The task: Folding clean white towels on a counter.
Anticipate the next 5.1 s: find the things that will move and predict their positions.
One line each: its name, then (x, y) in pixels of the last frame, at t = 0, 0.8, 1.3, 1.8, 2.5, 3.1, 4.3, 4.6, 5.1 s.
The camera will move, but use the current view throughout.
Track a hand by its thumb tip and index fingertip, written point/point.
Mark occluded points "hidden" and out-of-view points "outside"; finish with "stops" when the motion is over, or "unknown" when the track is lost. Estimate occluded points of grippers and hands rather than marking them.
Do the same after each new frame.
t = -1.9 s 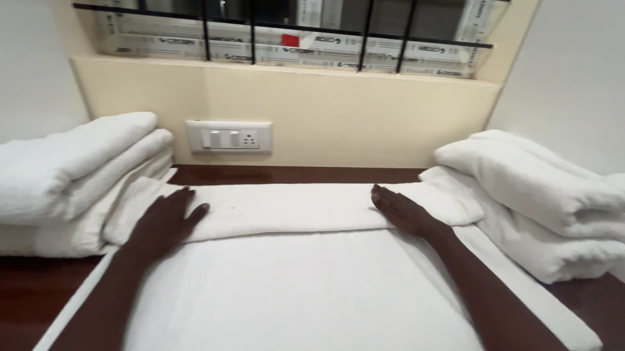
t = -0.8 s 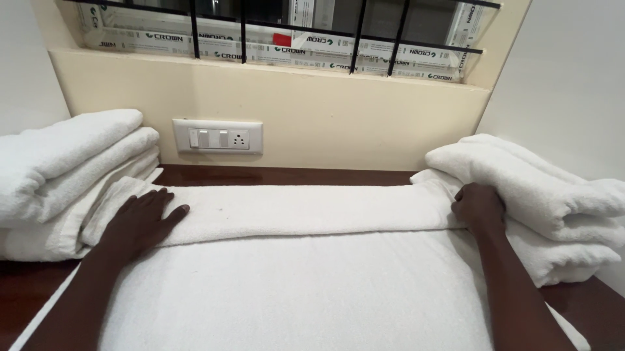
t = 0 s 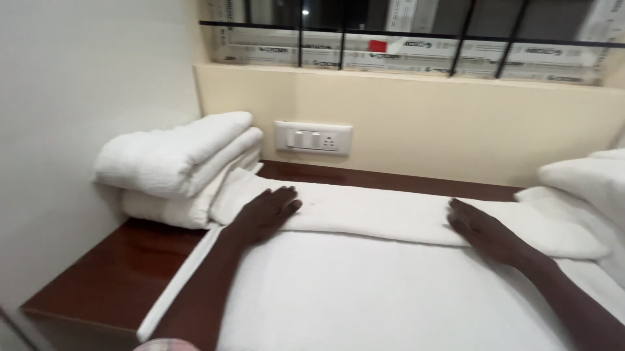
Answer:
white towel: (376, 253) (376, 253) (376, 253) (368, 247) (375, 211) (378, 248) (370, 249) (373, 241) (371, 247)
left hand: (293, 207)/(290, 191) (284, 195)/(275, 186) (283, 185)/(271, 173) (276, 176)/(282, 158) (254, 152)/(262, 125) (198, 227)/(229, 209) (277, 192)/(274, 170) (252, 222)/(268, 189) (236, 225)/(259, 195)
right hand: (455, 221)/(455, 200) (486, 225)/(479, 209) (500, 211)/(492, 196) (526, 215)/(501, 192) (546, 190)/(542, 172) (586, 281)/(562, 228) (495, 220)/(499, 202) (534, 243)/(525, 212) (554, 260)/(543, 244)

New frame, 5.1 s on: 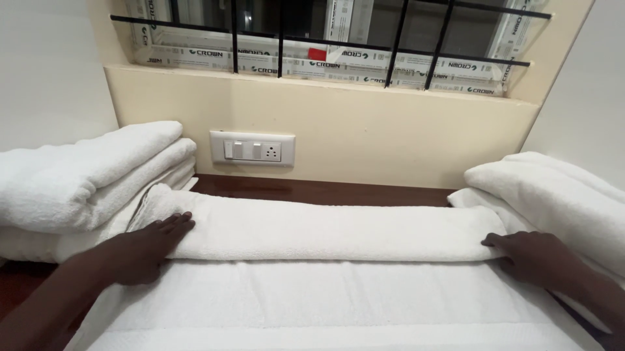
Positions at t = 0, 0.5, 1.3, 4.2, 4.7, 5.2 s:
left hand: (166, 257)/(194, 218) (306, 228)/(296, 200) (231, 218)/(212, 191) (137, 203)/(125, 184) (255, 221)/(242, 197) (227, 221)/(210, 197)
right hand: (499, 259)/(488, 244) (320, 221)/(321, 203) (463, 230)/(456, 215) unknown

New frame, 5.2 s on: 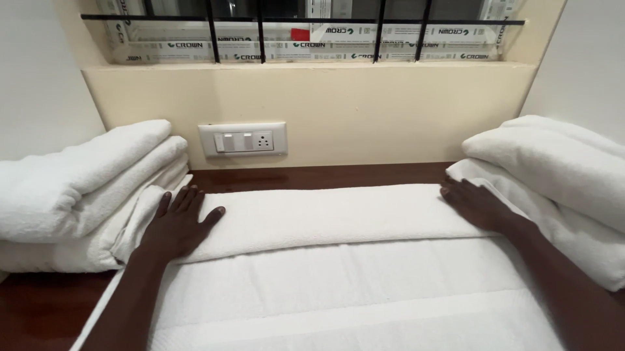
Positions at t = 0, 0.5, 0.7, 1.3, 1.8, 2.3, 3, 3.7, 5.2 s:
white towel: (330, 252) (330, 252) (330, 252) (331, 250) (327, 216) (334, 236) (330, 251) (308, 250) (308, 250)
left hand: (217, 215)/(198, 192) (217, 212)/(201, 184) (225, 209)/(212, 187) (192, 227)/(215, 190) (201, 185)/(205, 161) (141, 210)/(148, 178) (246, 223)/(245, 183) (227, 222)/(215, 200) (219, 251)/(209, 220)
right hand: (452, 203)/(442, 188) (452, 201)/(451, 179) (437, 199)/(435, 184) (451, 207)/(439, 179) (445, 185)/(448, 159) (493, 204)/(494, 200) (415, 222)/(412, 198) (445, 226)/(440, 199) (357, 254)/(346, 204)

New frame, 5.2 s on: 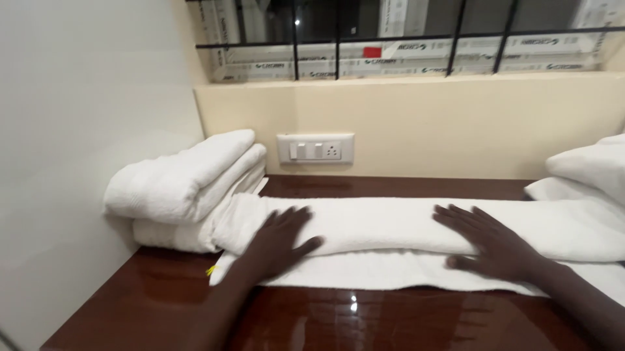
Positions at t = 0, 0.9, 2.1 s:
white towel: (391, 239) (424, 244) (440, 290)
left hand: (316, 242)/(305, 214) (233, 281)/(243, 259) (232, 204)/(242, 191)
right hand: (447, 263)/(436, 212) outside (602, 191)/(594, 208)

